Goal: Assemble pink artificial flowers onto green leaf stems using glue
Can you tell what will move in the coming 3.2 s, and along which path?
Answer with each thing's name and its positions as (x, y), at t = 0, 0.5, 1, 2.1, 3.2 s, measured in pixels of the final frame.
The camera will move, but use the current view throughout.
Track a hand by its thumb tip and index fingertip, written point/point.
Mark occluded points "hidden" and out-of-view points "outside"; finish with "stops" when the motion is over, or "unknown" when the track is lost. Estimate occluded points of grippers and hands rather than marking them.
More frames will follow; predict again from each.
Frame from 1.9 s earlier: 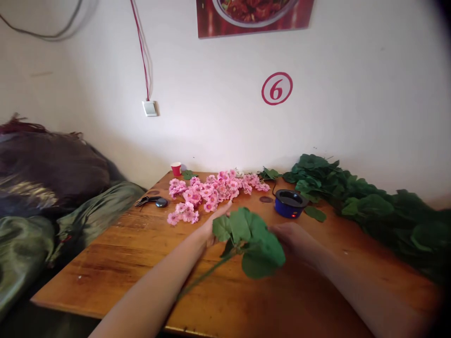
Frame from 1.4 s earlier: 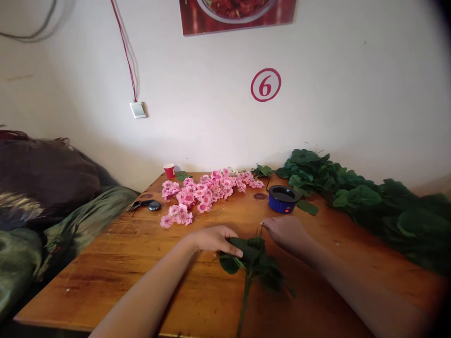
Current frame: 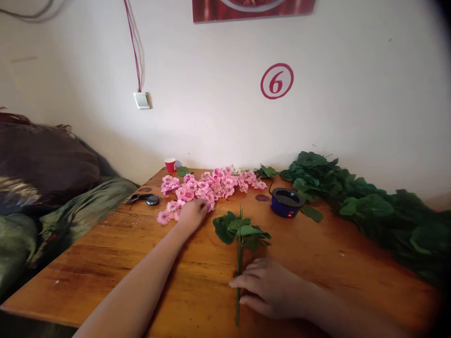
pink flower cluster: (202, 195) (199, 188) (242, 189) (257, 166) (253, 170)
left hand: (208, 205)/(205, 213) (203, 188)/(200, 191) (232, 169)/(222, 179) (261, 171)/(252, 159) (250, 150)/(244, 166)
right hand: (243, 296)/(233, 287) (268, 253)/(263, 250) (253, 172)/(252, 172) (255, 149)/(259, 159) (269, 154)/(266, 173)

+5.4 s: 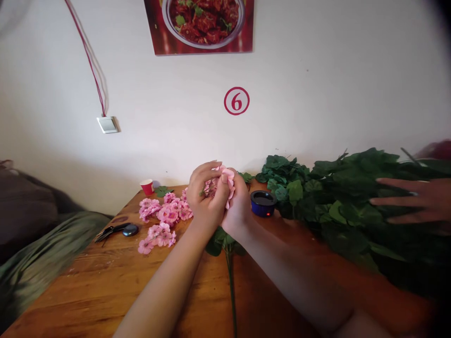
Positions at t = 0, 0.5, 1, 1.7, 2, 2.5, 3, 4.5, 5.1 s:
pink flower cluster: (222, 184) (221, 181) (223, 182) (163, 170) (170, 171) (175, 171) (177, 170) (183, 170) (187, 170)
pile of green leaf stems: (349, 207) (349, 207) (349, 207) (349, 207) (355, 220) (359, 220) (359, 220) (362, 209) (353, 206)
left hand: (225, 178)/(226, 174) (226, 175)/(226, 173) (230, 177)/(229, 176) (154, 153)/(160, 171) (161, 154)/(163, 171) (169, 153)/(169, 173) (172, 153)/(171, 170) (179, 155)/(179, 171) (184, 157)/(186, 168)

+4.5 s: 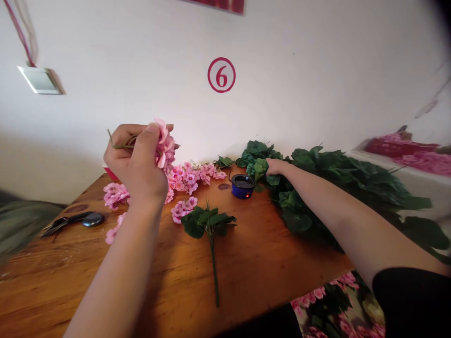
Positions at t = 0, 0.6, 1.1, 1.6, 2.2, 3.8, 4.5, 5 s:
pink flower cluster: (161, 145) (166, 146) (174, 149) (165, 145) (161, 146) (200, 163) (190, 160) (190, 158)
left hand: (155, 123)/(155, 146) (162, 129)/(164, 143) (169, 131)/(170, 143) (157, 128)/(157, 142) (155, 125)/(156, 139) (206, 154)/(203, 153) (200, 149)/(196, 156) (205, 150)/(202, 156)
right hand: (268, 177)/(266, 165) (260, 171)/(262, 164) (256, 170)/(258, 167) (256, 173)/(258, 161) (240, 118)/(242, 117) (214, 140)/(191, 149) (210, 139)/(186, 147) unknown

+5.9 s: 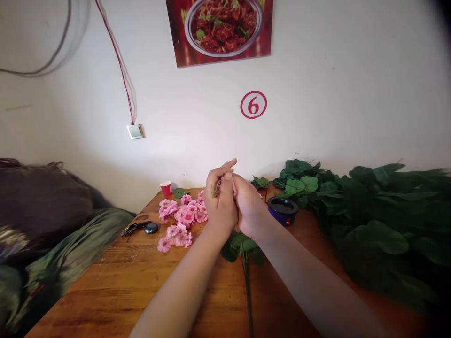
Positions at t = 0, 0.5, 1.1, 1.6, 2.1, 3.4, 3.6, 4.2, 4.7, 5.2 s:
pink flower cluster: (221, 186) (227, 188) (240, 193) (225, 191) (217, 189) (220, 191) (215, 192) (222, 186) (218, 188) (216, 190)
left hand: (229, 175)/(235, 175) (237, 177)/(241, 184) (245, 182)/(251, 186) (238, 178)/(236, 184) (227, 173)/(231, 182) (222, 173)/(237, 165) (213, 175)/(229, 164) (219, 175)/(227, 162) (224, 176)/(233, 175) (218, 176)/(233, 173)
right hand: (223, 178)/(221, 182) (224, 176)/(225, 184) (249, 159)/(239, 188) (248, 161)/(226, 184) (235, 167)/(206, 182) (231, 170)/(214, 182) (222, 173)/(216, 180) (217, 178)/(213, 169) (231, 170)/(214, 171) (233, 171)/(211, 178)

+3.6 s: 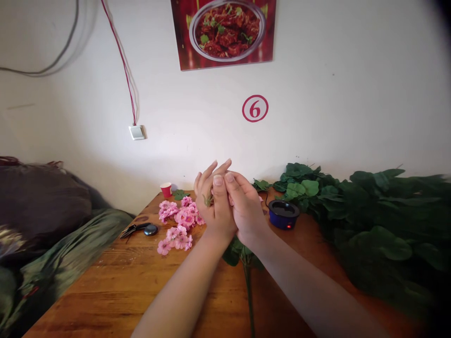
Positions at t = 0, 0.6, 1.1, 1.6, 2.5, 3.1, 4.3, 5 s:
pink flower cluster: (219, 193) (227, 188) (222, 189) (221, 192) (224, 196) (236, 189) (238, 188) (293, 181)
left hand: (218, 177)/(234, 166) (224, 177)/(232, 164) (228, 178)/(237, 177) (223, 178)/(237, 175) (232, 180)/(247, 175) (246, 184)/(255, 168) (246, 185)/(245, 170) (238, 226)/(234, 224)
right hand: (227, 174)/(220, 181) (222, 180)/(217, 171) (236, 172)/(218, 173) (237, 173)/(215, 180) (245, 174)/(227, 191) (246, 173)/(241, 184) (243, 171)/(245, 188) (303, 162)/(313, 186)

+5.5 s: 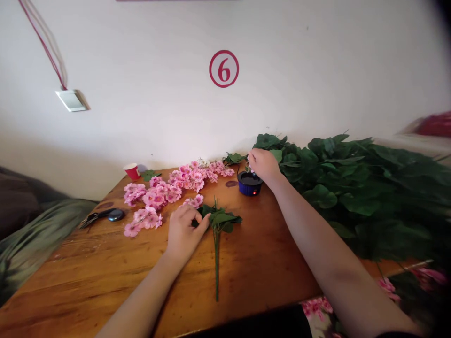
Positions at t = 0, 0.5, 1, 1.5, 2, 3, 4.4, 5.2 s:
green leaf stem: (217, 230) (217, 230) (217, 230) (217, 230) (217, 230) (217, 230) (206, 239) (217, 260)
pink flower cluster: (249, 164) (248, 169) (249, 169) (248, 169) (248, 169) (254, 161) (236, 167) (239, 208)
left hand: (207, 215)/(199, 227) (202, 211)/(199, 225) (202, 212)/(199, 225) (203, 213)/(198, 227) (203, 213)/(200, 225) (207, 221)/(212, 216) (209, 213)/(211, 214) (219, 236)/(219, 240)
right hand: (251, 154)/(252, 161) (247, 160)/(250, 165) (248, 162)/(251, 166) (247, 163)/(250, 167) (246, 163)/(250, 167) (253, 152)/(256, 158) (235, 152)/(244, 164) (240, 193)/(245, 205)

